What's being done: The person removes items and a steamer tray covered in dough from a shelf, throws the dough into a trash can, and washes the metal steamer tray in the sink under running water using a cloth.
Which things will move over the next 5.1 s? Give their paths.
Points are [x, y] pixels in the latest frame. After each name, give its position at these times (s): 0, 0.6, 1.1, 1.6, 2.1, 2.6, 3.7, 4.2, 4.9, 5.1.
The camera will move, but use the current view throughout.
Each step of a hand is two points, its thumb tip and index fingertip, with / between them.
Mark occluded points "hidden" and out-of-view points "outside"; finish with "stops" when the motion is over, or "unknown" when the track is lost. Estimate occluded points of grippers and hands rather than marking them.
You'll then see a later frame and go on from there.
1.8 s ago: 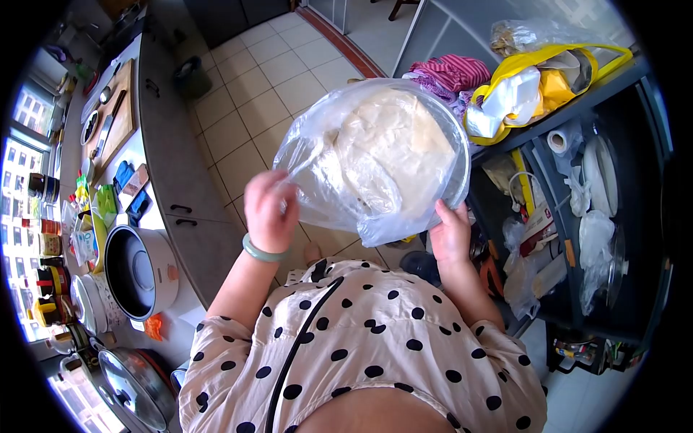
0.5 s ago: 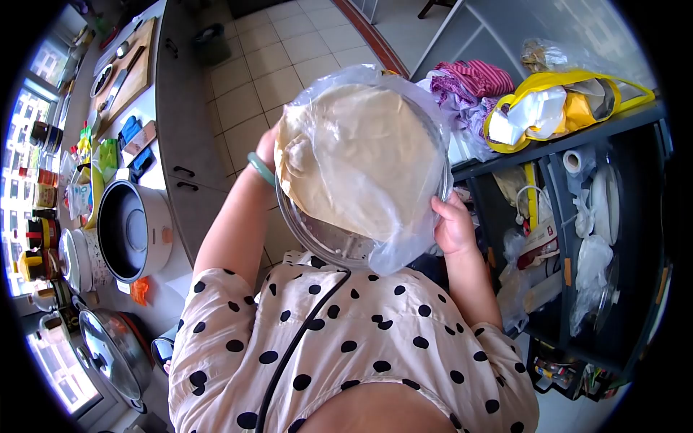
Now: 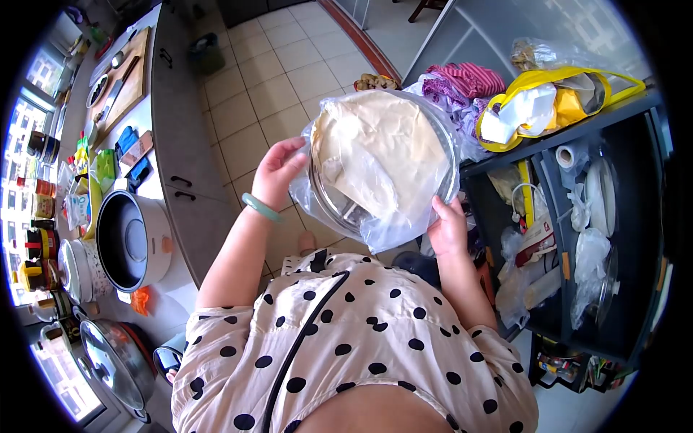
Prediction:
round perforated metal steamer tray: [383, 168] [379, 170] [374, 160] [326, 144] [298, 140] [250, 108] [194, 45] [206, 29] [219, 31] [222, 23]
clear plastic bag: [381, 173] [387, 179] [380, 168] [346, 149] [366, 104] [405, 58] [340, 18] [365, 29] [498, 67] [491, 95]
thin beige dough sheet: [377, 154] [371, 157] [367, 151] [315, 134] [289, 138] [236, 104] [187, 46] [203, 28] [214, 27] [217, 20]
small white dough lump: [331, 170] [306, 166] [273, 153] [250, 155] [223, 149] hidden hidden hidden hidden hidden
left hand: [302, 158]/[303, 144] [311, 176]/[302, 159] [283, 162]/[277, 150] [263, 153]/[262, 152] [234, 149]/[237, 145] [197, 138]/[198, 138] [166, 70]/[167, 71] [177, 42]/[179, 43] [184, 39]/[190, 43] [186, 33]/[192, 36]
right hand: [436, 197]/[437, 179] [431, 203]/[432, 184] [423, 193]/[426, 174] [386, 162]/[382, 150] [415, 89]/[404, 91] [436, 53]/[427, 49] [352, 2]/[349, 4] [379, 15]/[379, 19] [478, 89]/[480, 93] [473, 126]/[471, 125]

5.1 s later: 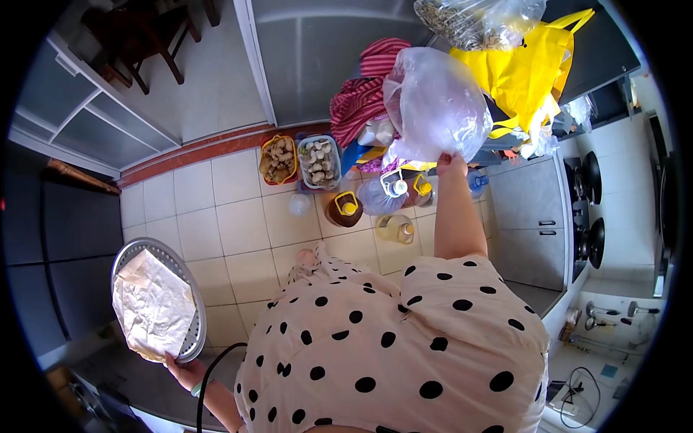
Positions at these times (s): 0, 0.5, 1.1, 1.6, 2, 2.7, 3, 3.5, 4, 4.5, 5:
round perforated metal steamer tray: [161, 300] [175, 303] [163, 300] [151, 317] [108, 343] [84, 331] [60, 288] [59, 305] [66, 331] [80, 332] [85, 323]
thin beige dough sheet: [153, 304] [169, 306] [150, 309] [142, 329] [105, 352] [120, 407] [136, 401] [128, 384] [153, 372] [153, 362] [157, 360]
left hand: [167, 358]/[168, 346] [178, 365]/[177, 349] [169, 364]/[161, 354] [167, 370]/[164, 366] [136, 397]/[137, 394] outside [142, 420]/[144, 420] [140, 399]/[143, 400] [164, 374]/[166, 373] [154, 357]/[159, 360] [155, 356]/[160, 359]
right hand: [460, 152]/[453, 149] [468, 152]/[475, 159] [466, 120]/[476, 121] [182, 274]/[174, 268] [110, 322]/[104, 314] [76, 309]/[76, 304] [54, 270]/[55, 264] [47, 287]/[49, 283] [52, 320]/[52, 316] [65, 325]/[65, 321] [70, 317]/[70, 313]

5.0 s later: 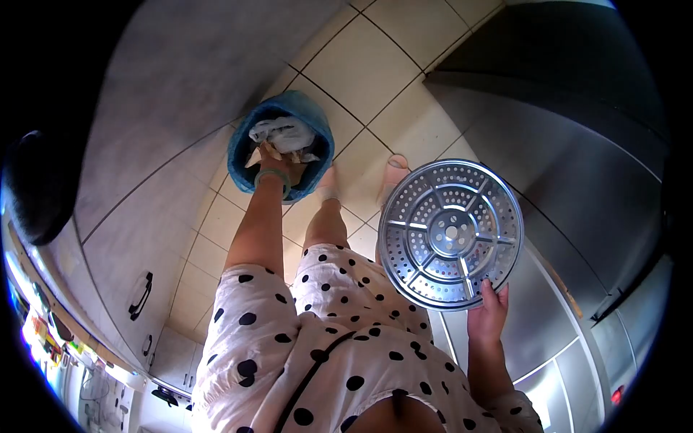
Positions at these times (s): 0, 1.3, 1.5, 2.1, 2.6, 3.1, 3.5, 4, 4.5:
round perforated metal steamer tray: [452, 233] [429, 360] [428, 367] [429, 355] [425, 381] [419, 412] hidden hidden hidden
thin beige dough sheet: [277, 159] hidden hidden [216, 243] [216, 243] hidden hidden hidden hidden
small white dough lump: hidden outside [142, 387] [214, 237] [213, 234] hidden hidden hidden hidden
right hand: [485, 283]/[494, 261] [475, 413]/[504, 383] [470, 422]/[499, 393] [465, 421]/[499, 391] unknown

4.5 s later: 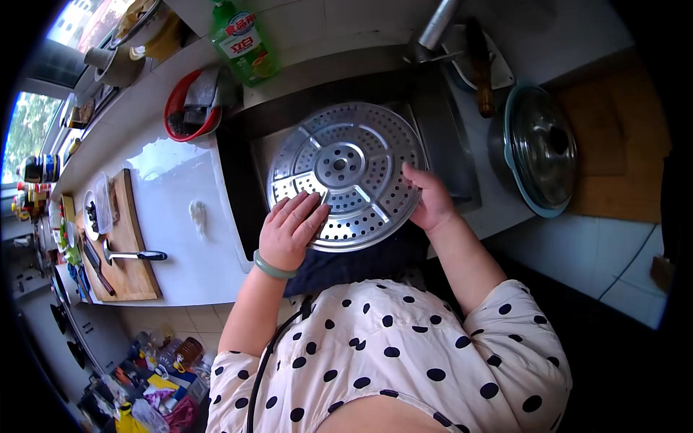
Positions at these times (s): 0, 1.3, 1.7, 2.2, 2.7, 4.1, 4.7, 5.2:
round perforated metal steamer tray: [342, 173] [336, 163] [303, 192] [313, 182] [323, 175] [373, 180] [367, 170] [342, 161]
gray dishcloth: [211, 92] [211, 92] [208, 95] [198, 99] [242, 33] [364, 124] [316, 151] [337, 150]
left hand: [320, 221]/[324, 204] [311, 183]/[314, 173] [300, 192]/[302, 183] [302, 195]/[303, 184] [304, 198]/[305, 186] [338, 190]/[341, 176] [330, 189]/[334, 172] [312, 184]/[315, 164]
right hand: [411, 160]/[388, 158] [319, 127]/[313, 115] [207, 88]/[229, 78] [201, 85]/[203, 77] outside [362, 119]/[362, 113] [328, 144]/[322, 142] [341, 141]/[336, 139]

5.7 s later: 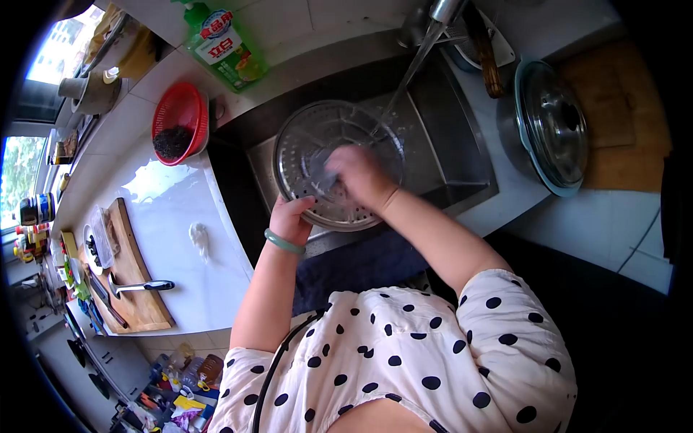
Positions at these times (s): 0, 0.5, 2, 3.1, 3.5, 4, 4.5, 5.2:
round perforated metal steamer tray: [340, 165] [361, 172] [355, 168] [379, 163] [371, 139] [369, 169] [376, 175] [355, 160]
gray dishcloth: [324, 171] [405, 124] [372, 137] [441, 168] [439, 170] [396, 138] [336, 131] [360, 118]
left hand: [310, 201]/[309, 176] [291, 180]/[309, 175] [333, 212]/[333, 183] [356, 202]/[373, 185] [310, 175]/[326, 162] [341, 198]/[345, 178] [345, 200]/[348, 176] [326, 186]/[329, 166]
right hand: [346, 164]/[340, 163] [405, 134]/[406, 111] [373, 147]/[366, 134] [436, 147]/[431, 140] [436, 148]/[435, 138] [400, 135]/[406, 122] [338, 144]/[332, 126] [357, 128]/[350, 118]

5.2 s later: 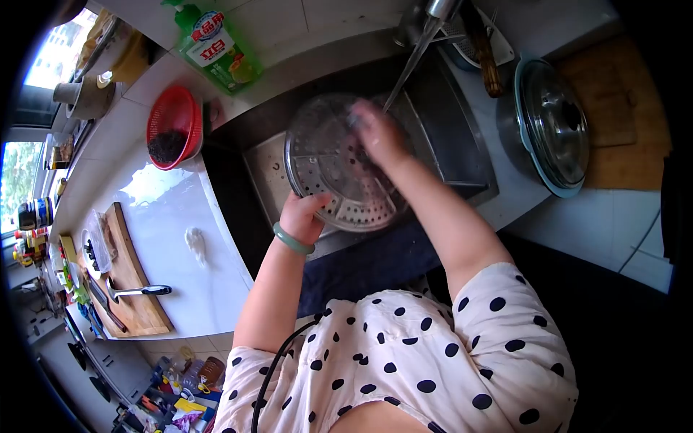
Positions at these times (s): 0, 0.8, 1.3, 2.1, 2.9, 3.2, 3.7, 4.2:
round perforated metal steamer tray: [351, 162] [348, 168] [325, 148] [267, 205] [315, 170] [381, 146] [384, 132] [374, 163]
gray dishcloth: [356, 119] [336, 133] [344, 178] [361, 156] [179, 135] stops
left hand: [322, 189]/[324, 169] [325, 204]/[325, 182] [305, 186]/[309, 171] [259, 238]/[256, 224] [271, 206]/[282, 194] [318, 153]/[309, 146] [415, 177]/[414, 132] [319, 159]/[328, 157]
right hand: [353, 130]/[346, 119] [346, 137]/[338, 130] [349, 191]/[335, 176] [357, 144]/[356, 141] [370, 133]/[374, 119] [439, 143]/[434, 133] [443, 145]/[438, 133] [403, 210]/[391, 193]

